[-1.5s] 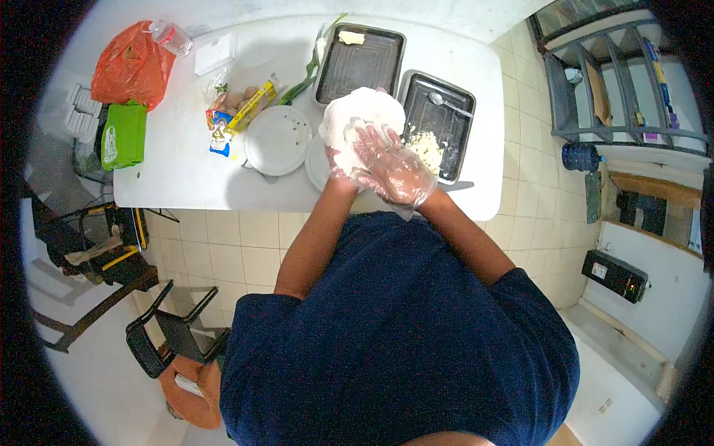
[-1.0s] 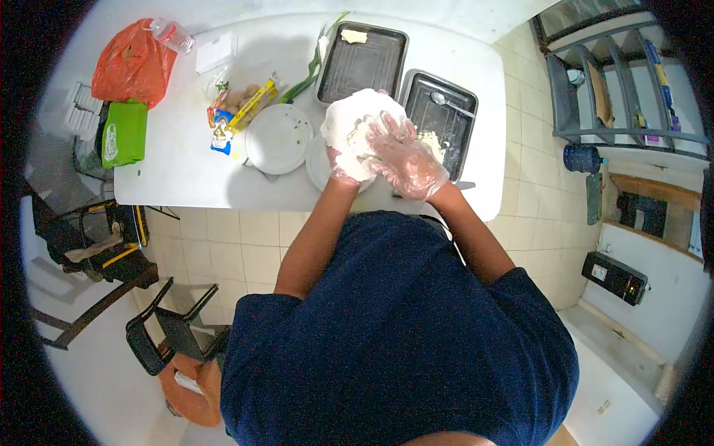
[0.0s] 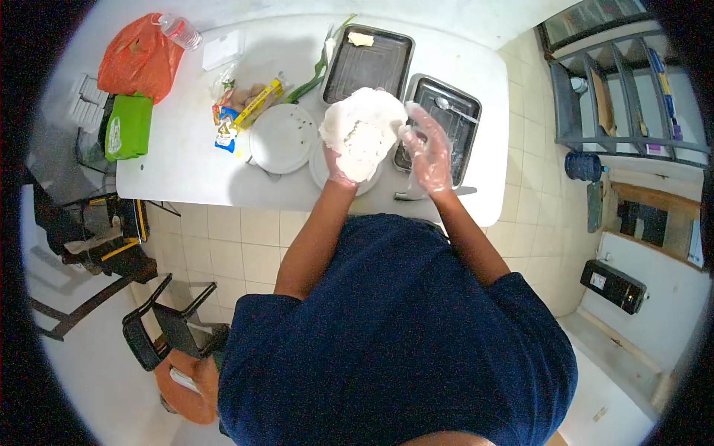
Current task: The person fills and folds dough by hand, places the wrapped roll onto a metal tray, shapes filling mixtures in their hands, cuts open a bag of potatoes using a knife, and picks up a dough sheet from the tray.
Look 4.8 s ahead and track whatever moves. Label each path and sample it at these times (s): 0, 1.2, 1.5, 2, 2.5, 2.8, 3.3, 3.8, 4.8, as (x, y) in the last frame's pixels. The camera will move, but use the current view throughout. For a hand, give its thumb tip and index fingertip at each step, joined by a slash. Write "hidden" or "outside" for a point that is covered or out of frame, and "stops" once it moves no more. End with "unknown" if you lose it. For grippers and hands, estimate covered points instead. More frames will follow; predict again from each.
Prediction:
left hand: (335, 113)/(368, 93) (318, 111)/(350, 84) (367, 119)/(365, 88) (329, 116)/(358, 90) unknown
right hand: (402, 136)/(409, 114) (380, 157)/(382, 149) (383, 151)/(377, 139) (392, 161)/(370, 145) (395, 178)/(397, 173) (397, 187)/(390, 178) (389, 175)/(387, 173) (385, 160)/(381, 152) (391, 145)/(386, 132)

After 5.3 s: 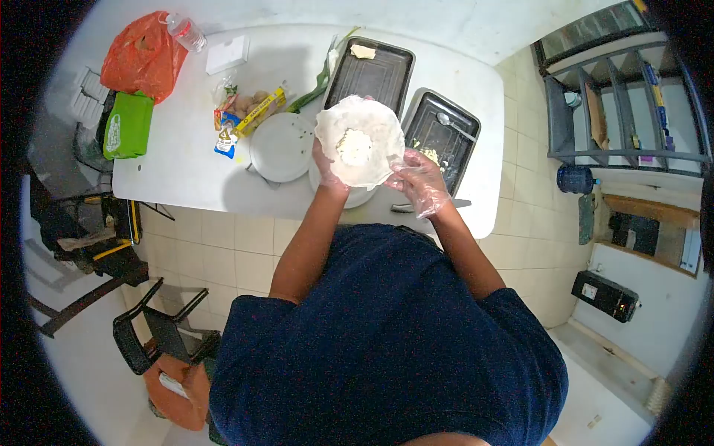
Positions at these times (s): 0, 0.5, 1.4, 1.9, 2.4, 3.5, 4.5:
white dough wrapper with filling: (358, 142) (357, 139) (357, 137) (353, 136) (354, 133) (356, 132) (375, 158)
left hand: (319, 122)/(355, 102) (327, 122)/(363, 102) (327, 126)/(365, 105) (322, 124)/(363, 103) (324, 119)/(364, 99) (329, 121)/(363, 100) (351, 129)/(389, 121)
right hand: (393, 166)/(393, 154) (383, 157)/(382, 142) (355, 193)/(355, 153) (362, 186)/(356, 149) (374, 185)/(365, 169) (376, 157)/(375, 147) (369, 136)/(342, 128)

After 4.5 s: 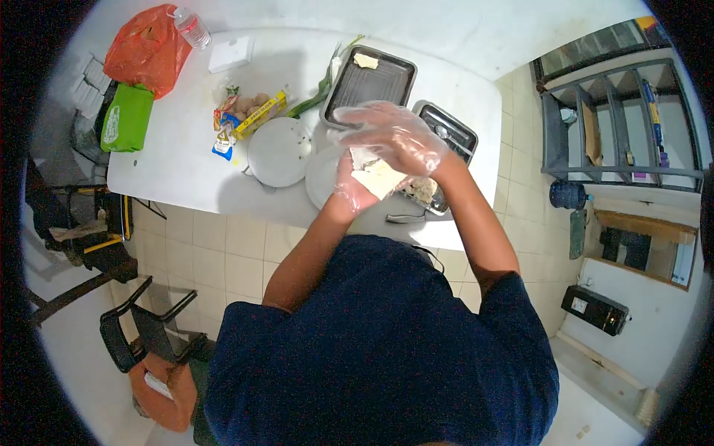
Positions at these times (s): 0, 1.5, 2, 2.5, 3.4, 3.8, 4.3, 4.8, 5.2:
white dough wrapper with filling: (377, 169) (383, 169) (375, 148) (381, 142) (374, 139) (369, 145) (377, 149) (376, 149) (364, 157)
left hand: (354, 139)/(392, 133) (359, 134)/(400, 138) (344, 127)/(390, 127) (350, 127)/(389, 124) (328, 134)/(373, 123) (327, 134)/(362, 121) (344, 135)/(382, 116) (343, 132)/(377, 117) (337, 129)/(372, 114)
right hand: (373, 148)/(347, 138) (374, 152)/(371, 148) (390, 174)/(369, 163) (396, 181)/(370, 163) (364, 179)/(363, 166) (381, 157)/(385, 150) (398, 141)/(405, 126) (402, 139)/(404, 129) (384, 161)/(384, 146)

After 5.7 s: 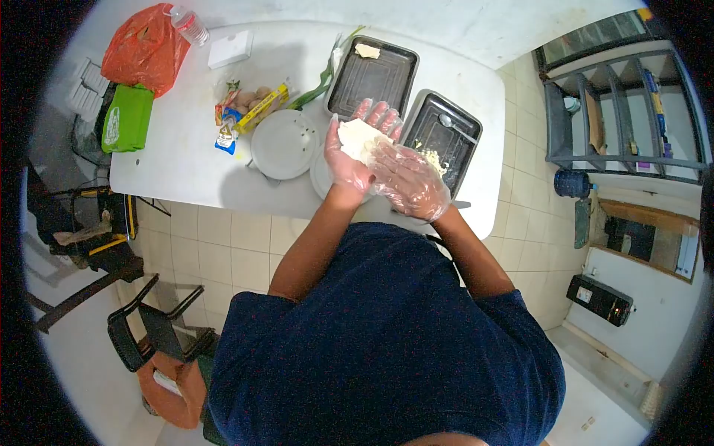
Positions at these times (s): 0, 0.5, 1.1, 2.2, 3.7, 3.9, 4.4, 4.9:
white dough wrapper with filling: (363, 142) (365, 143) (363, 138) (369, 134) (400, 137) (404, 141) (412, 134) (410, 135)
left hand: (333, 119)/(369, 101) (335, 117)/(373, 104) (335, 119)/(370, 106) (334, 110)/(378, 96) (392, 125)/(392, 115) (400, 134)/(403, 122) (412, 151)/(421, 134) (400, 171)/(405, 146)
right hand: (383, 187)/(374, 165) (376, 170)/(381, 144) (382, 159)/(381, 143) (379, 175)/(376, 145) (407, 136)/(408, 128) (408, 136)/(409, 127) (420, 130)/(416, 123) (413, 131)/(413, 124)

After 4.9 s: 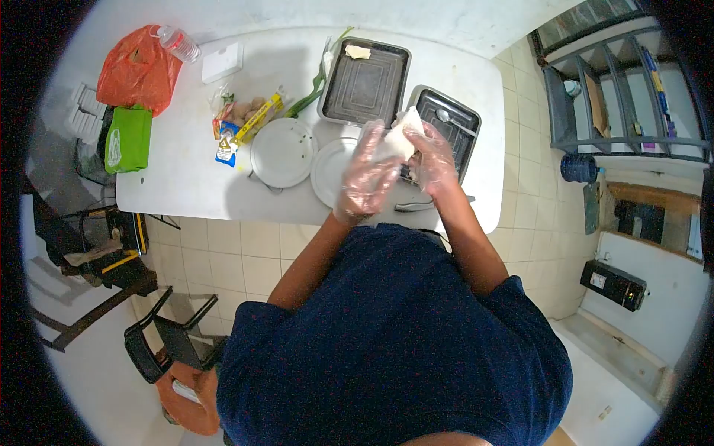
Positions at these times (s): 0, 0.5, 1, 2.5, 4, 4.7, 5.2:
white dough wrapper with filling: (403, 135) (389, 143) (395, 141) (381, 155) (393, 155) stops
left hand: (394, 173)/(396, 148) (383, 139)/(381, 129) (386, 146)/(381, 133) (378, 150)/(377, 143) (380, 146)/(377, 144) (380, 152)/(375, 145) (385, 154)/(377, 143)
right hand: (405, 131)/(405, 124) (385, 148)/(389, 126) (393, 144)/(397, 124) (388, 145)/(386, 134) (404, 139)/(388, 135) (393, 140)/(386, 132) (393, 142)/(395, 135)

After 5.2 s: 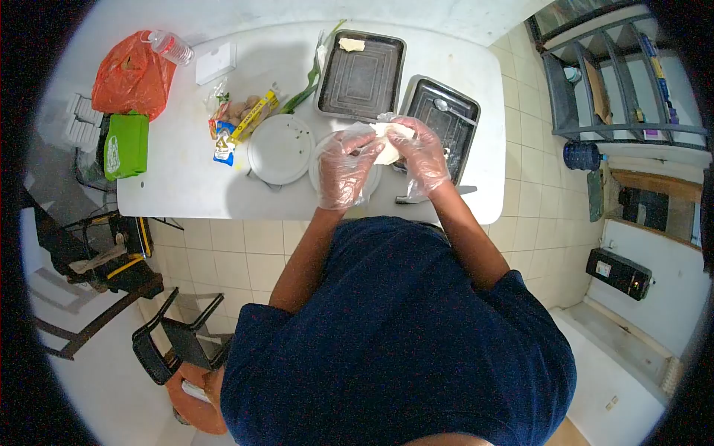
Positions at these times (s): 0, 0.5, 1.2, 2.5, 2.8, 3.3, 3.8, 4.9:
white dough wrapper with filling: (389, 143) (389, 146) (397, 140) (375, 125) (374, 101) (378, 64) (376, 53) (375, 48)
left hand: (380, 148)/(372, 136) (374, 143)/(372, 141) (386, 159)/(384, 140) (376, 134)/(368, 121) (373, 109)/(366, 100) (341, 101)/(334, 99) (338, 117)/(336, 114) (343, 124)/(342, 120)
right hand: (389, 135)/(390, 127) (385, 141)/(387, 128) (390, 135)/(392, 123) (392, 120)/(386, 115) (379, 97)/(375, 98) (369, 67)/(373, 64) (373, 47)/(375, 53) (363, 66)/(374, 48)

